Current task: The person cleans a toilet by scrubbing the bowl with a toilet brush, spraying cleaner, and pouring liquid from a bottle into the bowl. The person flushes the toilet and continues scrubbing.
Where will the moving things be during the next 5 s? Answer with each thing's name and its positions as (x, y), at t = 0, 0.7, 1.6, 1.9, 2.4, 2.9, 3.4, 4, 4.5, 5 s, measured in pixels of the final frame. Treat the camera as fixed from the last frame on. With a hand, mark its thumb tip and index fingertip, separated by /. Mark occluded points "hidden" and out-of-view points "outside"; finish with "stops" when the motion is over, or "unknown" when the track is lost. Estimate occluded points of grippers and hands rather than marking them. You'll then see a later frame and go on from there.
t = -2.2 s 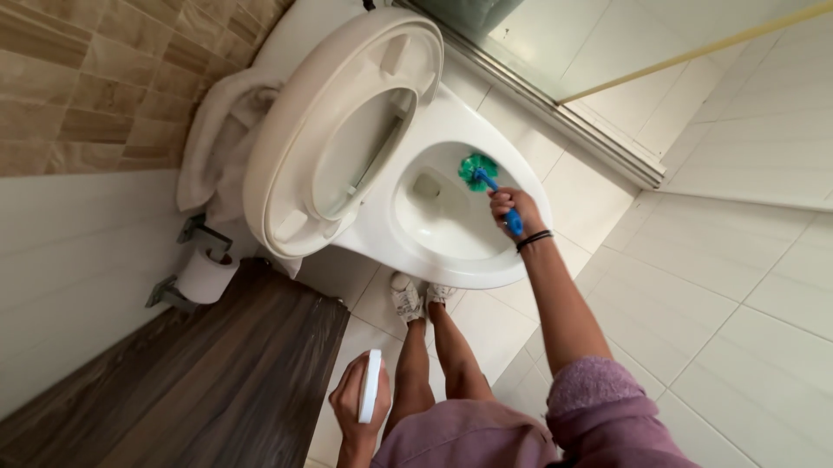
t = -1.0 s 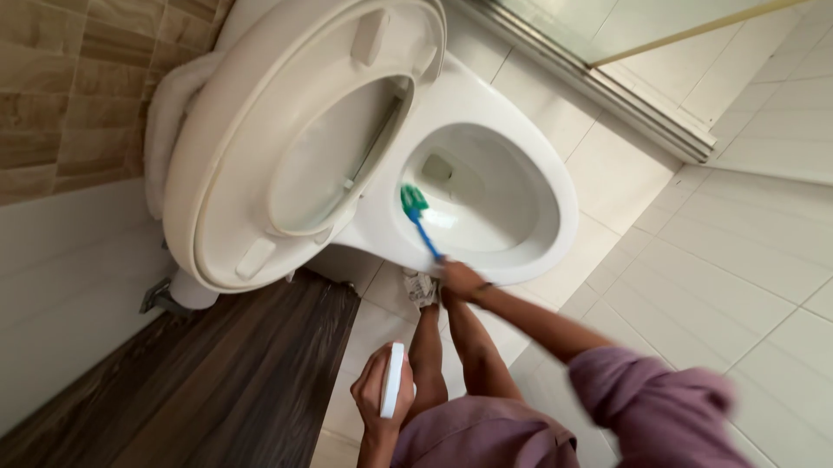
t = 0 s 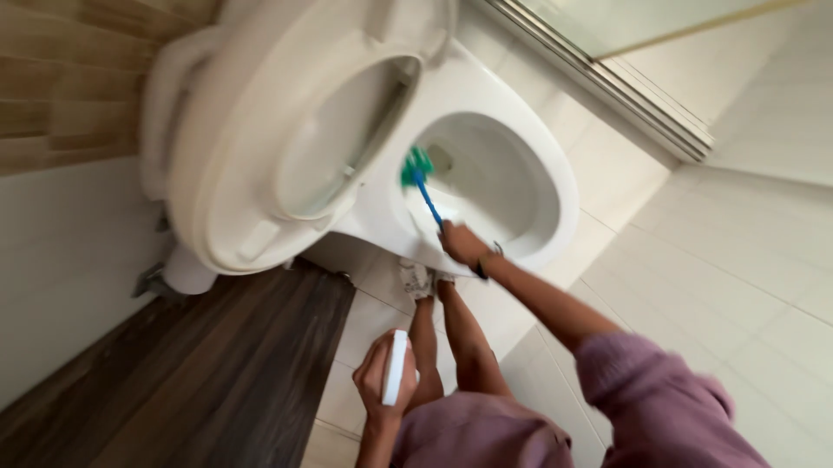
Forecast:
toilet brush with green bristles and blue handle: (428, 199) (389, 274) (421, 187) (438, 170) (455, 140) (520, 186) (552, 234) (583, 271) (569, 215) (554, 223)
white spray bottle: (396, 369) (367, 416) (327, 435) (334, 421) (371, 399) (372, 406) (370, 428) (378, 443) (382, 462) outside
left hand: (403, 344)/(399, 332) (379, 381)/(373, 370) (339, 407)/(336, 393) (344, 393)/(342, 380) (379, 369)/(376, 353) (383, 374)/(380, 360) (379, 392)/(376, 378) (384, 411)/(379, 401) (383, 426)/(378, 415) (348, 454)/(339, 444)
right hand: (440, 237)/(445, 244) (411, 326)/(412, 318) (403, 228)/(420, 216) (416, 228)/(433, 206) (451, 214)/(467, 178) (502, 250)/(513, 236) (549, 292)/(560, 259) (634, 314)/(616, 284) (612, 254)/(588, 225) (581, 248)/(564, 213)

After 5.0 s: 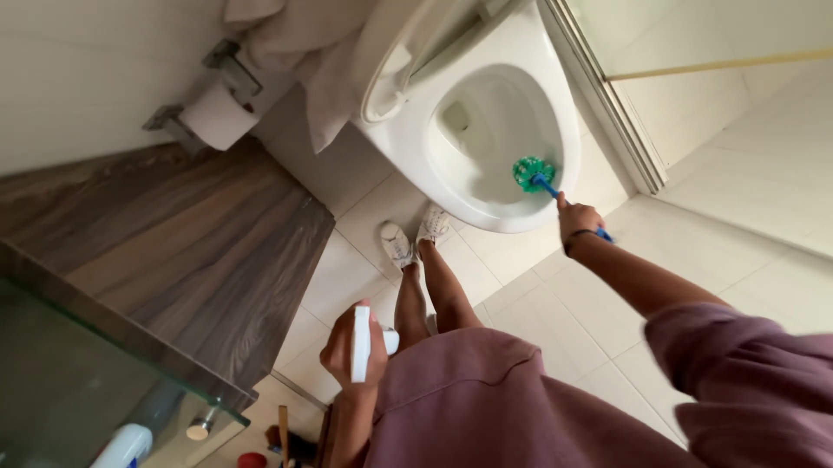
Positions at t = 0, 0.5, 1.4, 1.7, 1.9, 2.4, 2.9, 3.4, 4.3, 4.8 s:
toilet brush with green bristles and blue handle: (553, 192) (517, 199) (454, 164) (459, 153) (486, 197) (502, 165) (468, 133) (468, 124) (497, 169) (468, 131)
white spray bottle: (366, 344) (357, 335) (420, 311) (430, 305) (432, 301) (445, 308) (443, 318) (447, 325) (501, 311) (484, 302)
left hand: (371, 309)/(366, 297) (360, 308)/(357, 294) (424, 286)/(418, 275) (433, 278)/(428, 269) (436, 276)/(430, 265) (445, 280)/(438, 272) (442, 296)/(438, 291) (446, 304)/(442, 298) (496, 285)/(492, 279) (482, 279)/(476, 275)
right hand: (570, 219)/(564, 186) (534, 219)/(529, 196) (465, 193)/(462, 185) (472, 184)/(470, 161) (507, 220)/(499, 203) (524, 178)/(515, 160) (483, 153)/(478, 142) (486, 138)/(482, 129) (522, 200)/(514, 180) (487, 147)/(481, 146)

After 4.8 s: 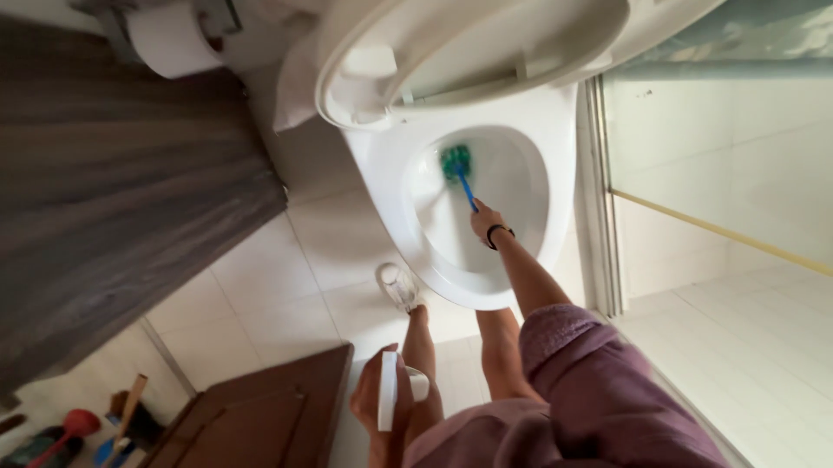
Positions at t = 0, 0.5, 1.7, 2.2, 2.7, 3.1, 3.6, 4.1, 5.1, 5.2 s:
toilet brush with green bristles and blue handle: (466, 187) (476, 203) (524, 246) (486, 203) (454, 196) (471, 261) (439, 215) (443, 224) (445, 192) (442, 196)
white spray bottle: (392, 390) (403, 416) (382, 444) (375, 425) (380, 432) (385, 432) (382, 450) outside outside outside
left hand: (402, 362)/(397, 354) (412, 378)/(412, 377) (392, 404)/(392, 397) (381, 383)/(386, 376) (394, 402)/(388, 390) (394, 402)/(391, 393) (398, 419)/(387, 408) (388, 437)/(382, 424) (387, 446)/(380, 437) (389, 447)/(377, 439)
right hand: (477, 211)/(472, 208) (495, 238)/(498, 228) (534, 282)/(535, 261) (494, 242)/(496, 227) (450, 228)/(454, 214) (481, 304)/(477, 281) (453, 256)/(447, 239) (454, 235)/(450, 243) (451, 199)/(444, 196) (442, 200)/(443, 202)

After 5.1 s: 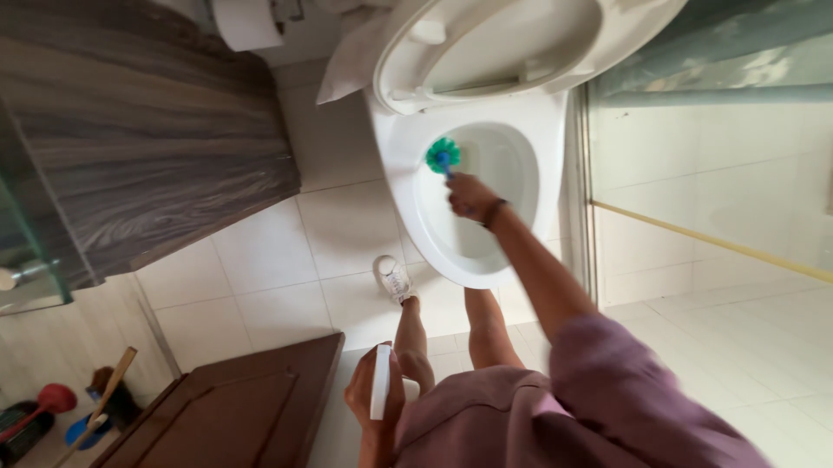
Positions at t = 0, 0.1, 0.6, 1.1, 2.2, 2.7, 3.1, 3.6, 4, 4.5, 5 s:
toilet brush with green bristles and blue handle: (449, 174) (446, 178) (446, 217) (433, 195) (502, 259) (443, 201) (446, 196) (480, 198) (466, 186) (448, 189) (522, 237)
white spray bottle: (384, 383) (382, 391) (379, 384) (376, 378) (364, 349) (383, 342) (387, 336) (395, 336) (374, 363) (374, 358) (380, 362)
left hand: (395, 357)/(390, 349) (396, 359)/(387, 351) (387, 358)/(382, 349) (384, 352)/(383, 342) (372, 320)/(371, 309) (396, 319)/(393, 311) (405, 314)/(400, 301) (412, 314)/(407, 303) (378, 329)/(378, 325) (381, 332)/(379, 323) (391, 340)/(387, 328)
right hand: (453, 180)/(448, 178) (445, 182)/(447, 183) (454, 246)/(446, 236) (438, 240)/(437, 217) (526, 283)/(511, 264) (453, 247)/(451, 220) (463, 247)/(456, 218) (496, 230)/(489, 206) (474, 200)/(472, 207) (448, 217)/(449, 202) (550, 265)/(535, 240)

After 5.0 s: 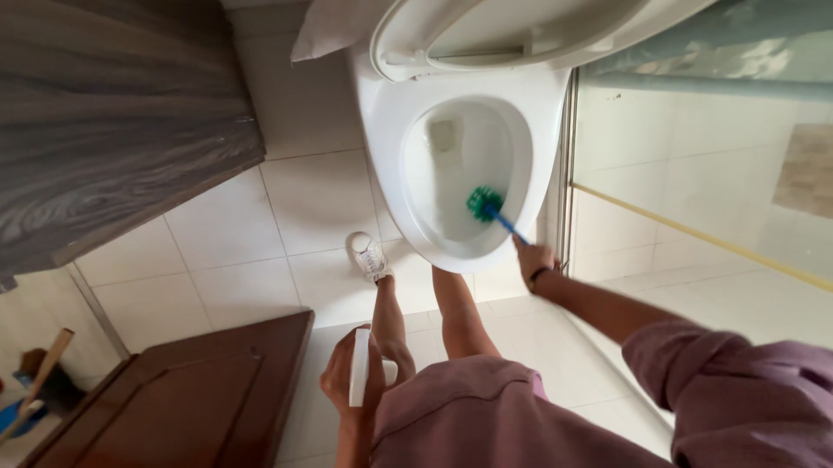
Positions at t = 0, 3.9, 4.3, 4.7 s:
toilet brush with green bristles and blue handle: (505, 224) (464, 242) (479, 207) (460, 247)
white spray bottle: (363, 368) outside stops
left hand: (376, 346)/(372, 334) (255, 297)/(144, 292) (285, 219)/(229, 167) outside
right hand: (532, 254)/(519, 227) (483, 277)/(475, 249) (483, 248)/(485, 224) (463, 260)/(463, 283)

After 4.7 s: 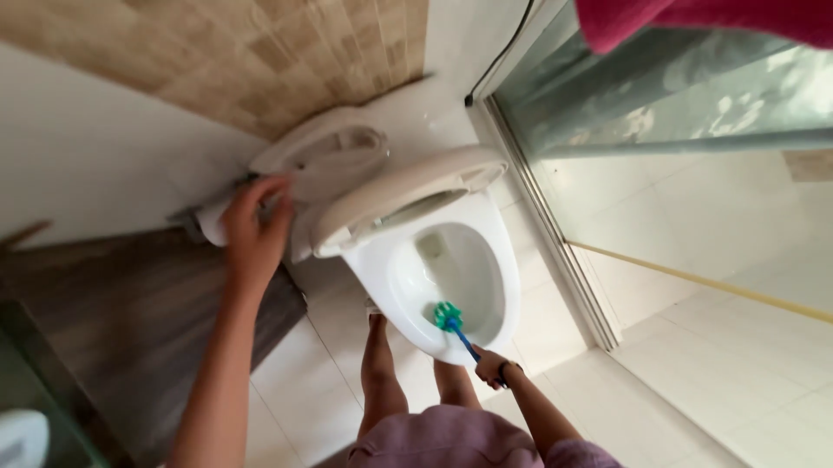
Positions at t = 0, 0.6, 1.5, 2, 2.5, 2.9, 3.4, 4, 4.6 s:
toilet brush with green bristles and blue handle: (463, 339) (461, 338) (452, 341) (437, 349) (446, 346) (449, 346) (450, 355) stops
left hand: (293, 201)/(289, 181) (347, 178)/(367, 147) (341, 166)/(331, 165) (335, 161)/(330, 141) (343, 141)/(339, 147) (353, 152)/(341, 143) (350, 160)/(338, 136) (344, 159)/(335, 136) (345, 155)/(334, 137)
right hand: (469, 350)/(476, 371) (458, 369)/(461, 351) (441, 368)/(450, 359) (423, 379)/(425, 384) (432, 373)/(428, 384) (436, 376)/(426, 391) (436, 387)/(427, 400) (431, 390)/(421, 402) (425, 389)/(420, 403)

